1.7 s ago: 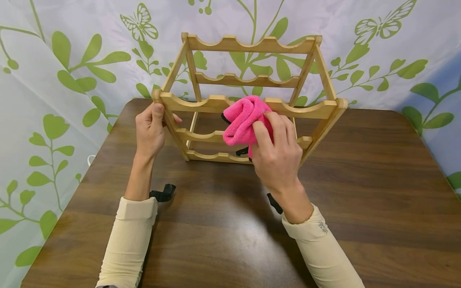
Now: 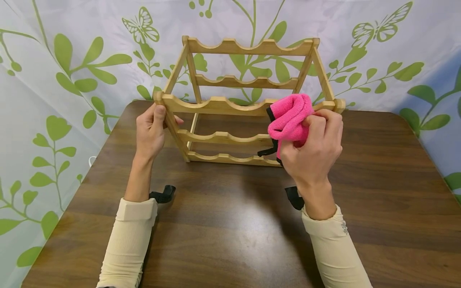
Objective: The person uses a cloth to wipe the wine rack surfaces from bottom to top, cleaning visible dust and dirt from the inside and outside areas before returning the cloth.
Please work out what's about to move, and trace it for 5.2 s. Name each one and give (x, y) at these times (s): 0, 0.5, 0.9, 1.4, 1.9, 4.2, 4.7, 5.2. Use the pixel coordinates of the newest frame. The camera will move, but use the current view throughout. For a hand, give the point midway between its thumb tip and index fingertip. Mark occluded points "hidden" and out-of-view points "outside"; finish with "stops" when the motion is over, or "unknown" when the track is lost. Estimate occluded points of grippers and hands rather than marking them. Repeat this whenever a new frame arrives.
pink cloth with black trim: (290, 121) (303, 121) (321, 116) (346, 111) (350, 115) (350, 103) (349, 103) (337, 106)
left hand: (172, 107) (173, 108) (173, 107) (172, 108) (173, 108) (210, 114) (285, 101) (277, 108)
right hand: (306, 123) (321, 121) unknown

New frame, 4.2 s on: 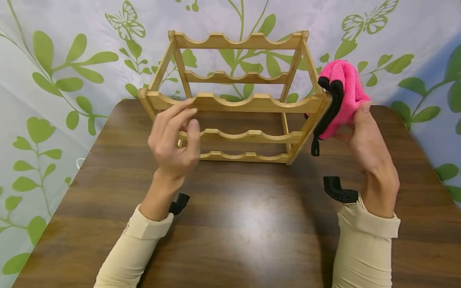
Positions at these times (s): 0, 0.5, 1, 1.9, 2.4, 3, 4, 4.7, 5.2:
wooden wine rack: (236, 98) (237, 97) (232, 99) (226, 112) (226, 112) (231, 110) stops
pink cloth with black trim: (339, 98) (338, 97) (326, 100) (329, 92) (327, 92) (343, 87) (331, 92) (307, 104) (279, 121)
left hand: (195, 112) (273, 97) (266, 104) (238, 121) (184, 95) (181, 95) (190, 95) (189, 88) (191, 101)
right hand: (350, 94) (355, 89) (338, 96) (345, 90) (341, 90) (360, 85) (337, 88) (311, 102) (282, 128)

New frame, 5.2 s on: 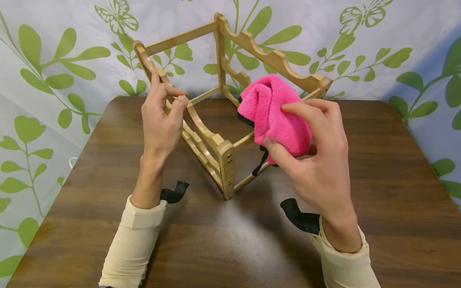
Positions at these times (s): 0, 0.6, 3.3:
pink cloth with black trim: (277, 117) (267, 123) (331, 85)
left hand: (186, 97) (180, 96) (176, 118)
right hand: (280, 125) (275, 138) (343, 94)

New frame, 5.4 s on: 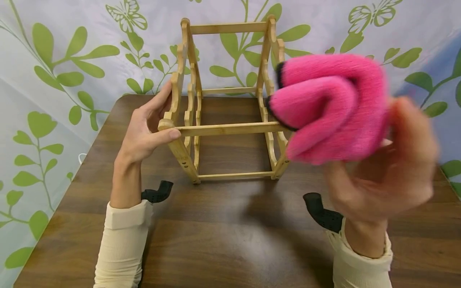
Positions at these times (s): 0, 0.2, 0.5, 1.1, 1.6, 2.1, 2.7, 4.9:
pink cloth with black trim: hidden (268, 124) (267, 121) (267, 119) (245, 120) (220, 122) (245, 121) (315, 84)
left hand: (175, 104) (176, 105) (175, 104) (176, 104) (183, 113) (181, 118) (183, 117) (176, 113)

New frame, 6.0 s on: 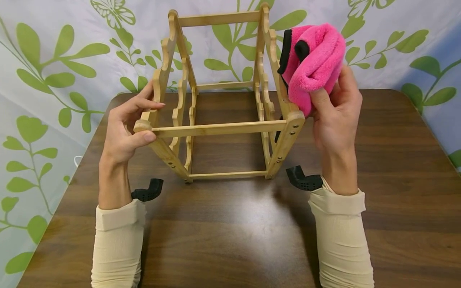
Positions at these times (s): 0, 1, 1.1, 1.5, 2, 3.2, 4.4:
wooden wine rack: (223, 98) (222, 94) (222, 94) (226, 97) (230, 101) (220, 102) (212, 98)
pink cloth with black trim: (312, 68) (311, 70) (308, 69) (306, 73) hidden (300, 79) (260, 108)
left hand: (163, 118) (156, 94) (156, 93) (155, 100) (160, 98) (150, 96) (189, 112)

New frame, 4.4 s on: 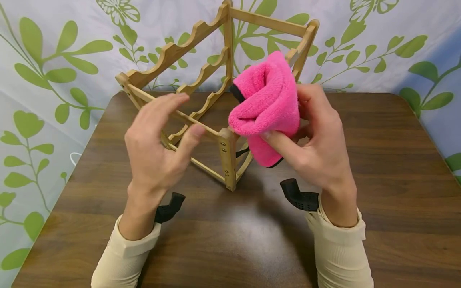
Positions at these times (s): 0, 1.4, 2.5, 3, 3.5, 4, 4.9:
wooden wine rack: (220, 94) (220, 98) (234, 97) (237, 96) (238, 96) (234, 92) (232, 91)
pink cloth with black trim: (266, 106) (293, 87) (335, 79) (358, 75) (363, 64) (340, 67) (322, 76)
left hand: (196, 107) (214, 156) (203, 148) (195, 144) (183, 114) (185, 110) (169, 101)
right hand: (274, 112) (294, 93) (339, 73) (369, 69) (376, 58) (349, 62) (331, 66)

